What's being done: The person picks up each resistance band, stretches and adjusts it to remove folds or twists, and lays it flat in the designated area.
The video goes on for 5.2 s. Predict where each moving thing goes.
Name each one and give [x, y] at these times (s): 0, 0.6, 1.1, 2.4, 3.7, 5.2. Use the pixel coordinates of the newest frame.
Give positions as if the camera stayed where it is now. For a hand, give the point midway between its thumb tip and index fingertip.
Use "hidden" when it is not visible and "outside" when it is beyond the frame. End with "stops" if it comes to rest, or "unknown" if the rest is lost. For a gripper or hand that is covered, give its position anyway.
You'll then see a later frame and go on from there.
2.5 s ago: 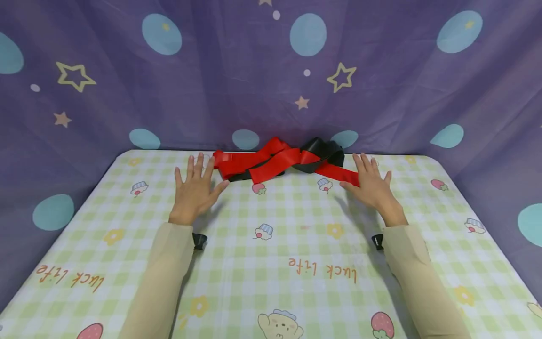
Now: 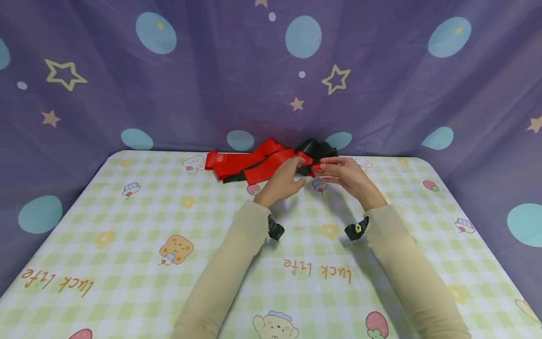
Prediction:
red resistance band: [313, 169] [315, 163] [314, 160] [320, 137] [285, 168] [283, 195]
left hand: [299, 171] [307, 171] [304, 174] [299, 165] [245, 160] [217, 171]
right hand: [315, 164] [314, 155] [312, 140] [328, 107] [309, 165] [322, 204]

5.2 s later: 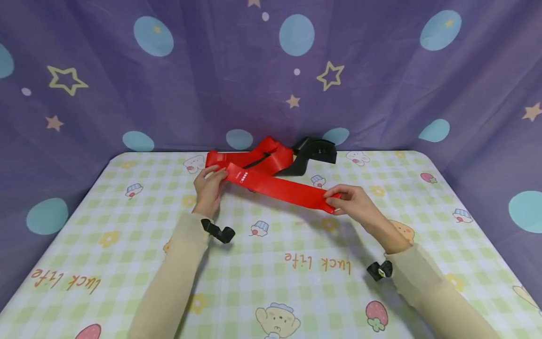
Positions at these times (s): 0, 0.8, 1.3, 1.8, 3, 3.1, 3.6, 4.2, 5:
red resistance band: [281, 190] [272, 204] [270, 205] [268, 211] [250, 224] [248, 225] [231, 227] [222, 231] [220, 231]
left hand: [217, 169] [213, 197] [212, 206] [216, 232] [207, 274] [206, 275] [192, 285] [184, 293] [181, 299]
right hand: [319, 198] [322, 187] [319, 183] [311, 178] [272, 173] [267, 173] [245, 173] [223, 177] [221, 179]

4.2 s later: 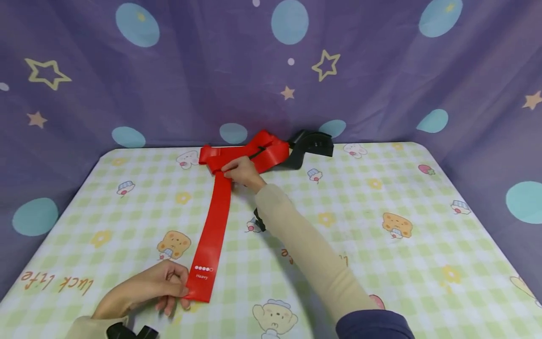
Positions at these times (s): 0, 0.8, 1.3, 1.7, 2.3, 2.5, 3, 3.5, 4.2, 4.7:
red resistance band: [213, 233] [210, 235] [207, 235] [194, 246] stops
red resistance band: [273, 156] [273, 156] [273, 156] [273, 156] [272, 154] [271, 152] [251, 153] [258, 146] [254, 149] [254, 152]
left hand: [179, 294] [176, 299] [179, 292] [173, 291] [189, 259] [200, 247] [219, 218] [229, 173] [245, 160] [250, 164]
right hand: [217, 173] [215, 175] [222, 172] [227, 169] [242, 168] [245, 167] [251, 158] [248, 165] [249, 165] [252, 164]

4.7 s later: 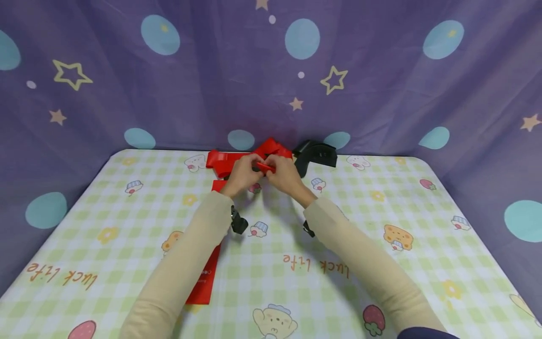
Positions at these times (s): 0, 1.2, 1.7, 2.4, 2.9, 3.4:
red resistance band: [271, 153] [273, 152] [276, 143] [283, 135] [290, 134] [293, 135]
left hand: [258, 169] [269, 159] [273, 153] [276, 158] [274, 169] [271, 183]
right hand: [260, 169] [271, 143] [276, 127] [286, 98] [296, 81] [306, 73]

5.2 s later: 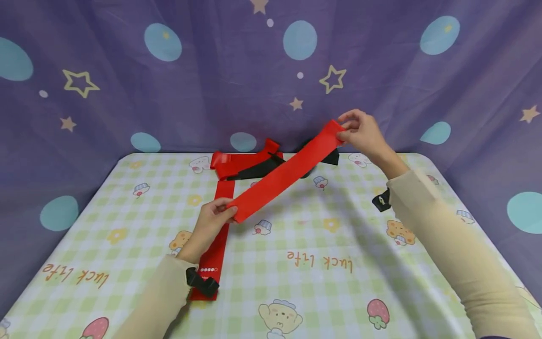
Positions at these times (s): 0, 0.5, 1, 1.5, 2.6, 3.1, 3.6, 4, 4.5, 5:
red resistance band: [287, 173] [284, 184] [282, 187] [284, 192] [280, 197] [279, 209] [273, 212] [266, 212] [255, 216] [247, 223]
left hand: [231, 206] [219, 199] [216, 199] [216, 203] [220, 219] [224, 246] [233, 267] [237, 277] [234, 287] [230, 292]
right hand: [332, 128] [332, 150] [330, 167] [335, 178] [331, 172] [319, 167] [301, 158] [281, 156] [262, 159] [249, 169]

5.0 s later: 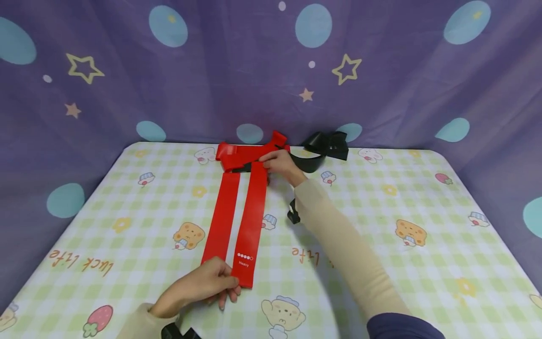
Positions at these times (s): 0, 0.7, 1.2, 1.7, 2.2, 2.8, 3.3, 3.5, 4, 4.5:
red resistance band: [252, 220] [243, 230] stops
black resistance band: [312, 164] [312, 164] [312, 164] [312, 164] [312, 164] [312, 164] [297, 164] [299, 165] [307, 168] [311, 177]
left hand: [233, 289] [226, 301] [226, 300] [224, 302] [220, 303] [228, 280] [244, 254] [251, 233] [263, 199] [276, 184]
right hand: [255, 163] [243, 172] [243, 172] [244, 173] [258, 167] [282, 151] [295, 159] [298, 160] [305, 161] [309, 168]

